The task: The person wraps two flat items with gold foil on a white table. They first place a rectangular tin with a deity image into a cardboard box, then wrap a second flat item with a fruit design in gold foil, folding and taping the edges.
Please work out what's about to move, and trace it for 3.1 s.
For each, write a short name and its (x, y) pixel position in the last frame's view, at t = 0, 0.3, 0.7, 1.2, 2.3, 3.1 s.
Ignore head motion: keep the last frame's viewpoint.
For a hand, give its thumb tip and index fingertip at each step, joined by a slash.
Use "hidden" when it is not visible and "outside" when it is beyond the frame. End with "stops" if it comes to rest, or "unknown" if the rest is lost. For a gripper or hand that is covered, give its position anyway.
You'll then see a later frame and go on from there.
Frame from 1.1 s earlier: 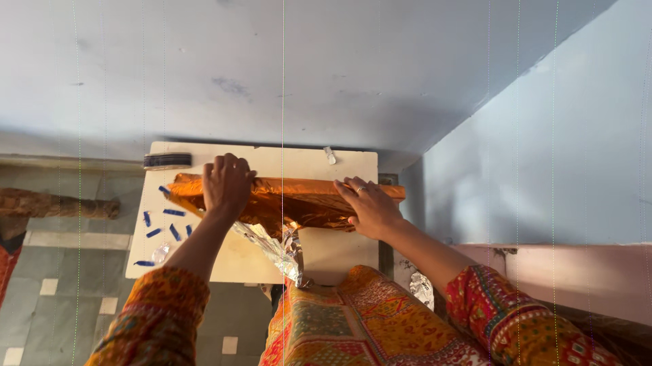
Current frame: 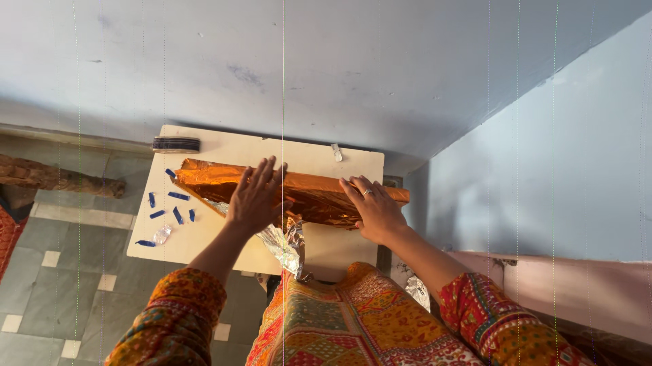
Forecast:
flat package in gold foil: (296, 198) (296, 199) (297, 201) (298, 202) (300, 236) (302, 248)
left hand: (292, 203)/(283, 165) (283, 206)/(277, 165) (275, 209)/(275, 166) (260, 211)/(260, 165) (262, 229)/(253, 209) (262, 259)/(256, 253)
right hand: (358, 223)/(344, 179) (356, 224)/(343, 178) (357, 226)/(346, 178) (358, 231)/(348, 180) (307, 236)/(286, 201) (277, 254)/(257, 248)

